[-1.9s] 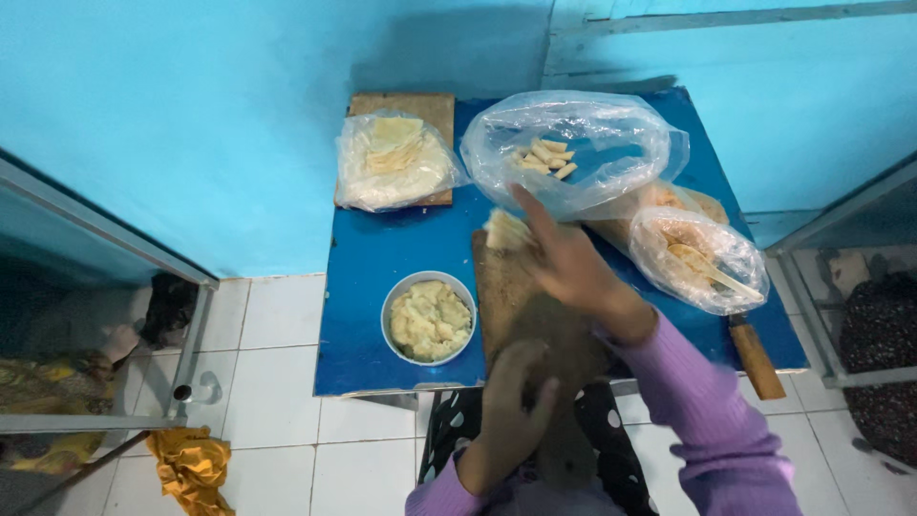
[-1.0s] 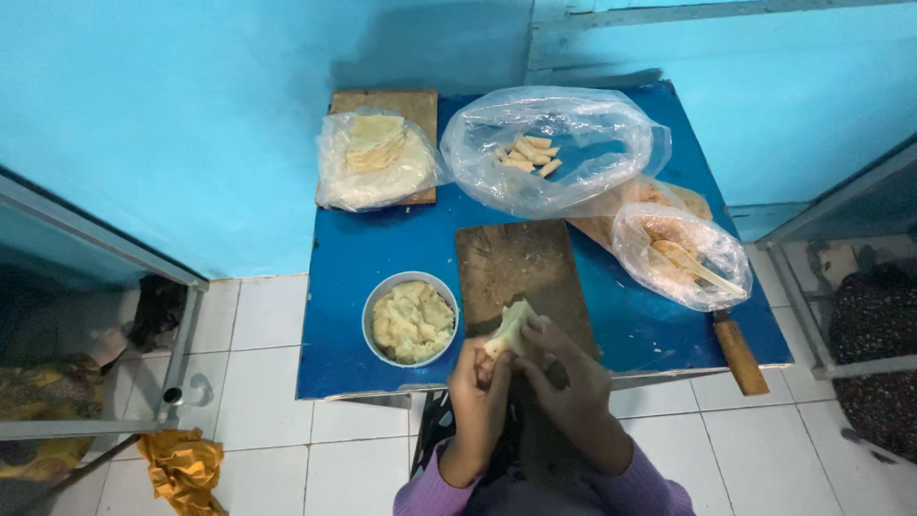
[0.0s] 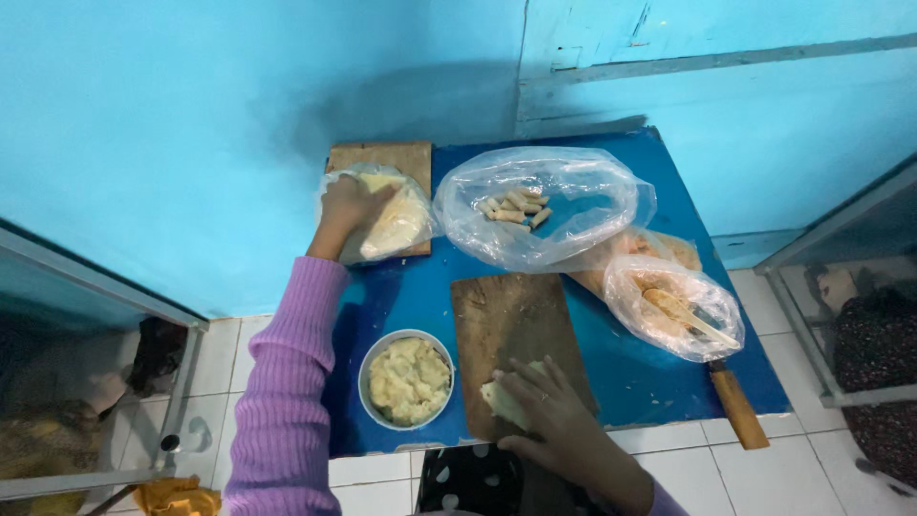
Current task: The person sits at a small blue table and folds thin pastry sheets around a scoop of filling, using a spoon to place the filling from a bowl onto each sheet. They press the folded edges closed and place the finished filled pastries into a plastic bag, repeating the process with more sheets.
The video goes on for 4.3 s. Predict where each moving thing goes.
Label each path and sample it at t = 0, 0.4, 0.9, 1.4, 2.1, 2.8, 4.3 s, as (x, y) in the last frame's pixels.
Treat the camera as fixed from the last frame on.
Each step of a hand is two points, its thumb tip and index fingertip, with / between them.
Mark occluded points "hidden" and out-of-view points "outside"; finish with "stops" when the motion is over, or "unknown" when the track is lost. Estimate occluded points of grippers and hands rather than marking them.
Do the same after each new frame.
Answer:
thick stack of pastry sheets: (378, 192) (398, 199) (469, 311) (513, 332) (556, 299) (533, 283) (365, 213)
plastic bag of round pastry sheets: (387, 222) (387, 222) (387, 222) (380, 219) (394, 241) (397, 294) (369, 256)
left hand: (406, 184)/(357, 177) (409, 199)/(379, 161) (471, 324)/(469, 265) (393, 203)/(351, 148) (368, 242)/(374, 216) (358, 317)/(367, 279) (370, 327)/(390, 305)
right hand: (502, 447)/(501, 376) (524, 383)/(526, 325) (471, 356)/(499, 276) (525, 359)/(546, 269) (572, 327)/(591, 245) (547, 309)/(565, 228) (352, 207)/(379, 160)

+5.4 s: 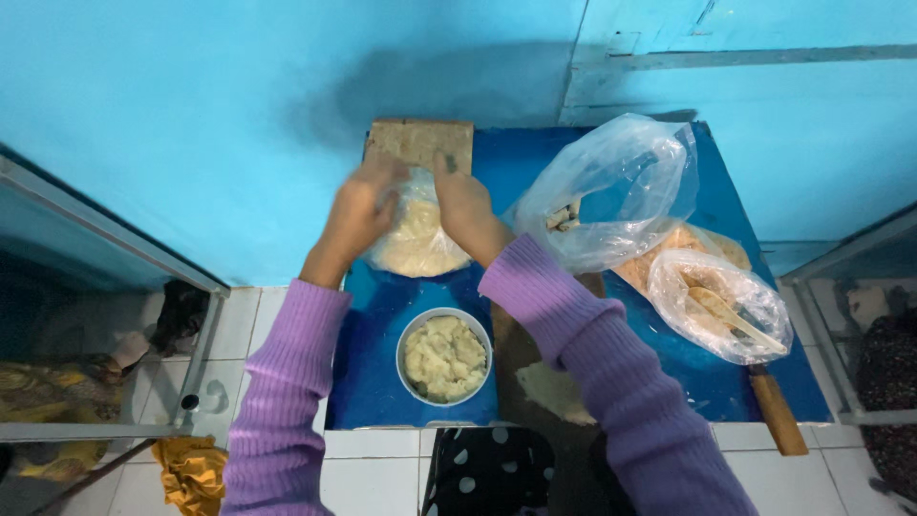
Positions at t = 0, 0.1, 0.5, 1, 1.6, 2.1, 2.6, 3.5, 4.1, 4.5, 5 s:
thin stack of pastry sheets: (553, 391) (553, 391) (553, 391) (553, 385) (548, 361) (548, 378) (525, 389) (523, 407) (531, 410) stops
single pastry sheet: hidden hidden hidden hidden hidden hidden (586, 367) (549, 312) (537, 318) (552, 309) (552, 311)
left hand: (404, 186)/(417, 160) (436, 202)/(442, 177) (449, 199)/(433, 165) (478, 221)/(457, 171) (529, 442)/(539, 428) (539, 402)/(548, 380) (502, 399)/(515, 388) (495, 421)/(507, 401) (504, 420)/(517, 400) stops
right hand: (444, 185)/(429, 128) (441, 178)/(425, 114) (473, 247)/(480, 168) (559, 429)/(557, 360) (568, 387)/(577, 341) (560, 419)/(593, 384) (617, 358)/(620, 327) (574, 340)/(567, 312) (566, 334)/(557, 305) (587, 326)/(572, 297) (576, 335)/(567, 304)

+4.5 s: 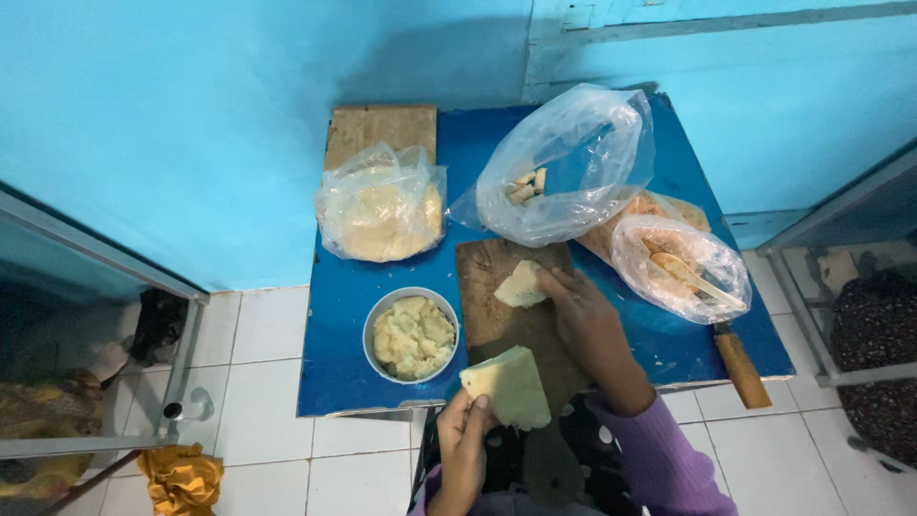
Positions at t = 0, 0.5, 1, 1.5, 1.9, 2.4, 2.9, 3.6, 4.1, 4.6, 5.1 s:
thin stack of pastry sheets: (509, 387) (511, 386) (509, 380) (502, 366) (502, 371) (508, 380) (493, 381) (499, 384) (500, 372) (494, 365) (493, 386)
single pastry sheet: hidden hidden hidden hidden hidden hidden (526, 376) (524, 294) stops
left hand: (481, 397)/(495, 378) (485, 396)/(500, 378) (483, 394)/(498, 374) (493, 399)/(502, 372) (497, 401)/(503, 378) (514, 409)/(511, 379) (501, 392)/(497, 375) (494, 393)/(492, 376) (486, 397)/(491, 369) (492, 392)/(496, 368) (482, 398)/(482, 375)
right hand: (558, 301)/(541, 272) (548, 309)/(536, 279) (548, 334)/(551, 300) (518, 405)/(527, 376) (520, 401)/(529, 379) (533, 389)/(541, 362) (525, 407)/(544, 348) (543, 314)/(536, 279) (537, 340)/(531, 307) (517, 393)/(517, 371) (568, 342)/(571, 317)

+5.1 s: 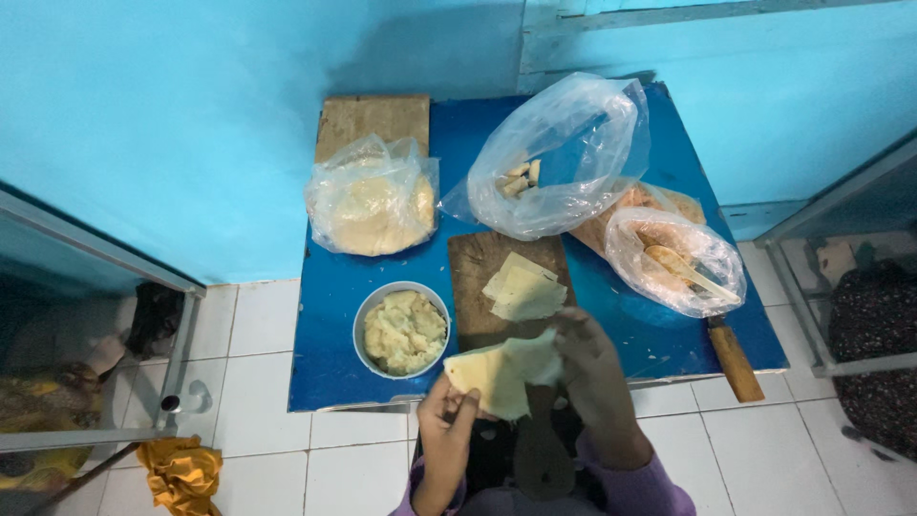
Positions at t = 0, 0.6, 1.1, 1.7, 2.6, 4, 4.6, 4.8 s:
single pastry sheet: (534, 357) (532, 305) stops
left hand: (475, 392)/(476, 369) (475, 390)/(474, 366) (477, 389)/(476, 365) (479, 393)/(478, 367) (485, 395)/(486, 364) (468, 391)/(468, 364) (483, 398)/(487, 368) (494, 402)/(490, 367)
right hand: (561, 336)/(565, 310) (549, 336)/(535, 319) (552, 339)/(530, 323) (536, 300)/(521, 269) (508, 387)/(510, 367) (552, 353)/(540, 340) (502, 415)/(513, 386) (508, 399)/(515, 378)

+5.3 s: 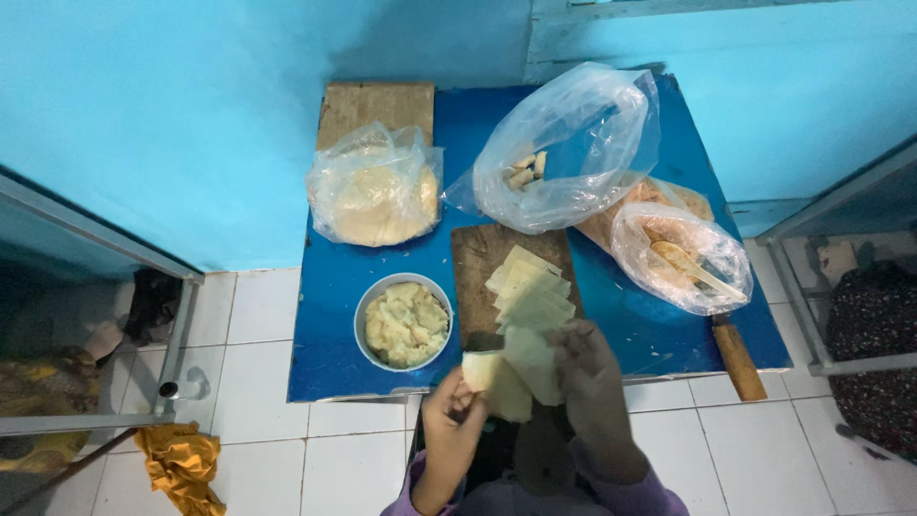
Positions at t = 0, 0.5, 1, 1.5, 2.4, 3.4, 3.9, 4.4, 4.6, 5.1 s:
thin stack of pastry sheets: (494, 384) (482, 379) (483, 375) (506, 363) (479, 376) (491, 377) (461, 263) stops
single pastry sheet: (533, 361) (528, 326) (535, 334) (542, 341) stops
single pastry sheet: hidden hidden hidden hidden (528, 343) (531, 365) (532, 379) stops
left hand: (485, 393)/(485, 368) (467, 390)/(463, 361) (464, 389)/(466, 359) (497, 394)/(494, 361) (463, 387)/(458, 359) (474, 385)/(461, 348) (411, 386)/(403, 364) (449, 360)/(351, 328) (447, 352)/(349, 334) (449, 355)/(354, 337)
right hand: (560, 353)/(564, 332) (550, 363)/(538, 343) (563, 385)/(540, 362) (518, 393)/(529, 373) (553, 387)/(540, 364) (508, 381)/(487, 307) (466, 252)/(459, 215) (461, 383)/(424, 356) (463, 379)/(440, 362) (459, 375)/(431, 364)

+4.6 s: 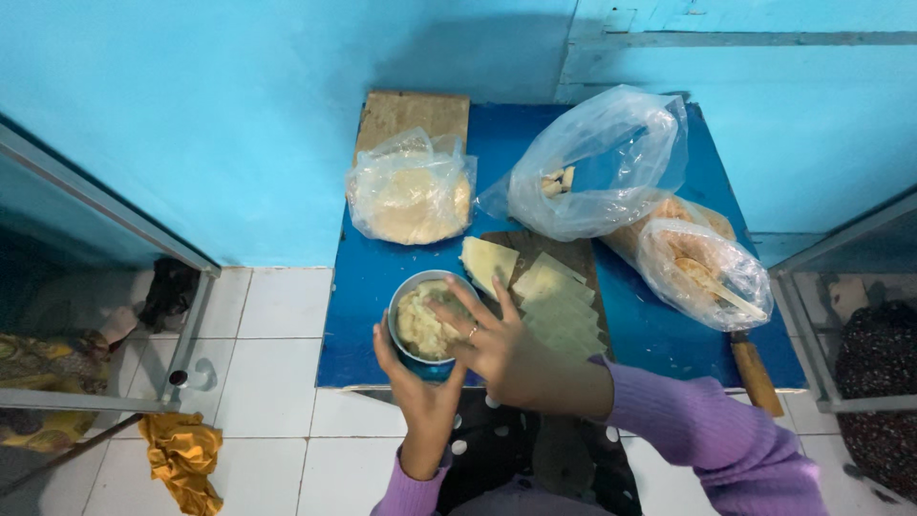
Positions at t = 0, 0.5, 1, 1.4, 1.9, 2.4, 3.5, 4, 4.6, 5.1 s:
left hand: (467, 352)/(376, 327) (468, 354)/(380, 329) (474, 352)/(377, 326) (472, 352)/(373, 329) (472, 351)/(372, 330) (470, 352)/(372, 330) (470, 351)/(373, 329) (473, 354)/(377, 325) (559, 423)/(551, 358) (558, 406)/(551, 359)
right hand: (482, 378)/(461, 359) (479, 374)/(453, 361) (475, 356)/(463, 350) (485, 346)/(467, 347) (500, 368)/(469, 351) (485, 364)/(463, 359) (498, 373)/(471, 343) (498, 374)/(472, 349) (568, 371)/(557, 329) (579, 366)/(574, 320)

